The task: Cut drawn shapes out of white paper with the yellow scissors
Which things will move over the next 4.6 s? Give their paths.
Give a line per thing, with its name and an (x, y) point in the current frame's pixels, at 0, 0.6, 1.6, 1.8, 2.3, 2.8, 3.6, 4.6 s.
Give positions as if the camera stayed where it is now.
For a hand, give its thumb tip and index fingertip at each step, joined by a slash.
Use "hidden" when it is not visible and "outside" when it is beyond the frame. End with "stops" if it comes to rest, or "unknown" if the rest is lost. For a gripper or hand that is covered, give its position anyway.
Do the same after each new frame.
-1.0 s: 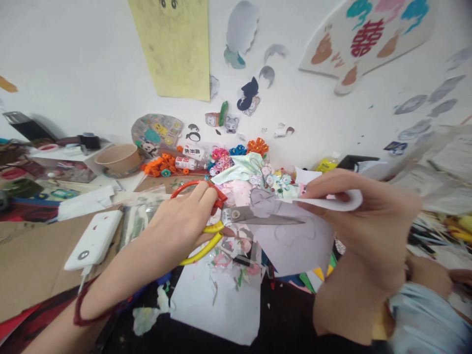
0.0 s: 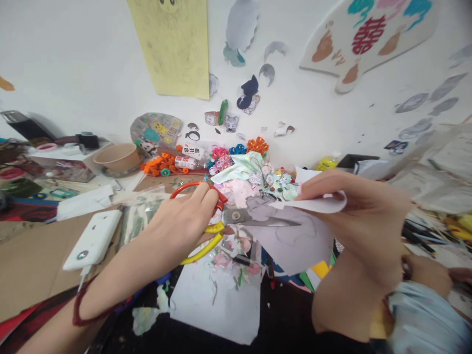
scissors with yellow and red handles: (229, 218) (230, 218) (230, 212) (230, 211) (231, 208) (231, 202) stops
white paper sheet with drawn shapes: (296, 226) (297, 227) (286, 220) (286, 218) (283, 212) (281, 205) stops
left hand: (220, 222)/(208, 216) (216, 220)/(210, 216) (223, 218)/(216, 213) (223, 216)/(217, 210) (226, 213)/(216, 208) (231, 206)/(217, 205) (227, 208)/(219, 206) (228, 206)/(221, 205)
right hand: (298, 197)/(305, 202) (302, 200)/(306, 204) (289, 192)/(296, 194) (288, 192)/(293, 192) (288, 187)/(294, 188) (288, 180)/(296, 180) (291, 182)/(299, 182) (294, 180)/(302, 181)

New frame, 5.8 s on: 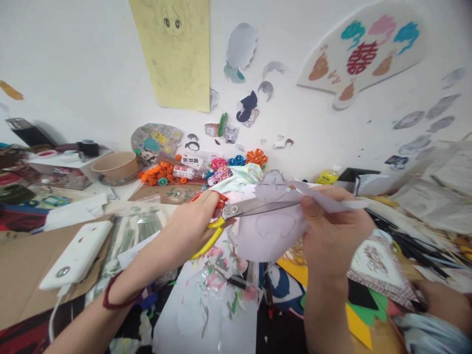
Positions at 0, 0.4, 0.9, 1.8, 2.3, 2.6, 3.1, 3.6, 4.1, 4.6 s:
left hand: (230, 215)/(214, 217) (227, 213)/(212, 211) (234, 224)/(214, 208) (234, 216)/(217, 206) (234, 215)/(215, 208) (235, 214)/(215, 208) (235, 213)/(215, 210) (236, 214)/(215, 211) (235, 212)/(214, 213) (237, 213)/(215, 217)
right hand: (300, 196)/(310, 200) (281, 209)/(290, 199) (283, 208)/(294, 194) (283, 202)/(293, 203) (283, 203)/(292, 204) (282, 203)/(294, 196) (282, 202)/(289, 192) (279, 201)/(286, 189) (279, 202)/(290, 187) (278, 201)/(292, 187)

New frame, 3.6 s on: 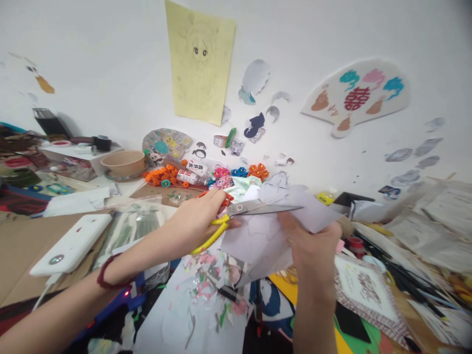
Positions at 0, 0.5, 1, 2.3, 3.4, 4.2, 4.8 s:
white paper sheet with drawn shapes: (273, 223) (273, 224) (272, 226) (271, 226) (271, 233) stops
left hand: (238, 218)/(219, 214) (237, 217)/(218, 215) (239, 218)/(218, 219) (227, 215)/(214, 217) (232, 224)/(219, 216) (238, 223)/(218, 221) (232, 221)/(215, 220)
right hand: (279, 210)/(286, 201) (279, 211)/(289, 199) (278, 210)/(291, 199) (278, 208)/(288, 202) (269, 216)/(278, 207) stops

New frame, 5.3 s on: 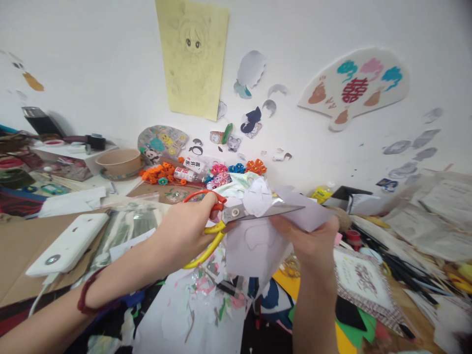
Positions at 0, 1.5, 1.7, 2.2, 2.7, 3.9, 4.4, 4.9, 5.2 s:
scissors with yellow and red handles: (229, 215) (217, 210) (214, 214) (192, 216) (187, 220) (173, 249) (173, 253) (187, 272) (184, 276)
white paper sheet with drawn shapes: (267, 228) (266, 226) (264, 229) (247, 241) (254, 261) stops
small white paper cutout: (257, 199) hidden hidden hidden hidden hidden hidden (208, 294) (214, 303)
left hand: (228, 220)/(210, 216) (217, 219)/(205, 210) (218, 221)/(205, 220) (193, 227)/(177, 230) (182, 236)/(167, 245) (166, 272)/(154, 276) (163, 276)/(156, 277) (178, 295)/(175, 278) (177, 298)/(171, 289)
right hand: (271, 214)/(279, 204) (269, 204)/(274, 197) (267, 202)/(270, 195) (244, 221)/(250, 210) (189, 339)/(189, 306) (184, 331)/(193, 312) (192, 309)/(198, 305) (230, 318)/(233, 318) (247, 330)/(262, 346)

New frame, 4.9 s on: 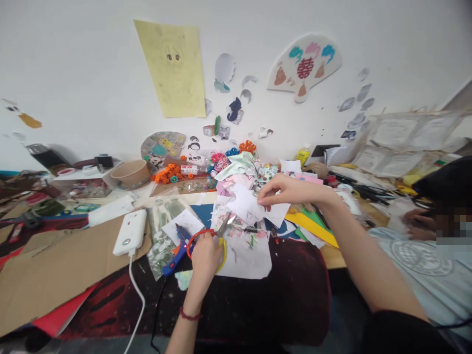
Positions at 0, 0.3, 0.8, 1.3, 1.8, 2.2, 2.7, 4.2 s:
scissors with yellow and red handles: (219, 234) (218, 236) (215, 248) stops
small white paper cutout: (246, 205) (249, 204) (247, 202) (247, 198) (246, 181) (247, 182) (236, 198) (250, 253)
left hand: (220, 241)/(214, 234) (221, 242)/(214, 240) (238, 213)/(239, 213) (250, 209)/(248, 215) (238, 177)/(238, 181) (240, 178)/(241, 181) (231, 190)/(231, 194) (264, 260)/(260, 249)
right hand: (260, 205)/(262, 212) (269, 203)/(278, 212) (265, 204)/(276, 210) (259, 206)/(261, 212) (258, 178)/(256, 178) (256, 179)/(255, 181) (272, 189)/(273, 197) (260, 223)/(260, 223)

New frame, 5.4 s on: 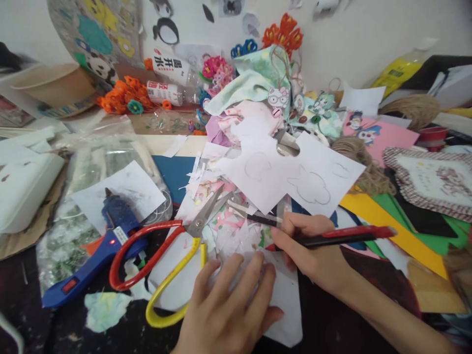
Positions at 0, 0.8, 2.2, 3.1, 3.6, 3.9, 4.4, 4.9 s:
left hand: (277, 302)/(272, 272) (275, 298)/(271, 271) (274, 293)/(272, 269) (271, 291)/(272, 271) (274, 296)/(273, 274) (277, 319)/(260, 286) (277, 305)/(266, 278) (275, 302)/(266, 279)
right hand: (270, 229)/(292, 253) (271, 229)/(292, 251) (278, 232)/(296, 254) (279, 236)/(301, 256) (273, 222)/(294, 246) (270, 224)/(292, 246) (267, 229)/(290, 250) (267, 231)/(291, 252)

